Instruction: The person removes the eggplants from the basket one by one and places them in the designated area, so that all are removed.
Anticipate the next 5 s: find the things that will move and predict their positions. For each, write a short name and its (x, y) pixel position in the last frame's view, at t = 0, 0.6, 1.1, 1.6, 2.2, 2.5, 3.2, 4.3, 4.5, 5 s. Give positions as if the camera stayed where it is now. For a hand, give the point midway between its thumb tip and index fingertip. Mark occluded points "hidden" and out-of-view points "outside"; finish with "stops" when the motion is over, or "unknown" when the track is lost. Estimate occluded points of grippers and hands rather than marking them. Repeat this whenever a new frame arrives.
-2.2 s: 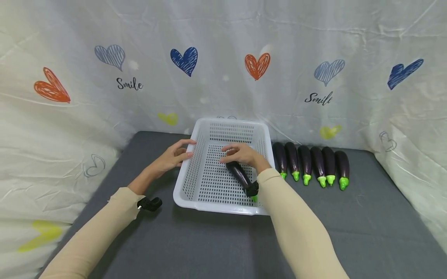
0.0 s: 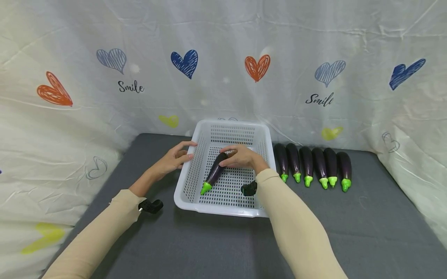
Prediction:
purple eggplant with green stem: (215, 171) (210, 170) (208, 166) (219, 151) (240, 144) (244, 146) (269, 149) (342, 167) (351, 172) (366, 175)
right hand: (218, 159) (213, 156) (211, 150) (221, 133) (242, 125) (247, 126) (274, 129) (349, 149) (355, 153) (369, 156)

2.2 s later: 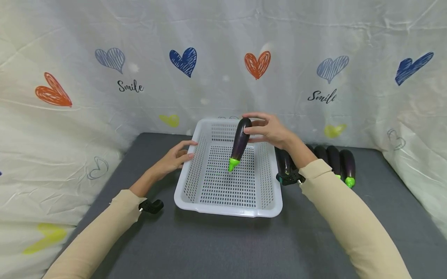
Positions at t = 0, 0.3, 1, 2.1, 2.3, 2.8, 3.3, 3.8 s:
purple eggplant with green stem: (240, 143) (245, 145) (270, 148) (346, 166) (355, 170) (370, 174) stops
right hand: (243, 124) (248, 125) (275, 127) (352, 147) (359, 151) (374, 154) (371, 153) (369, 152)

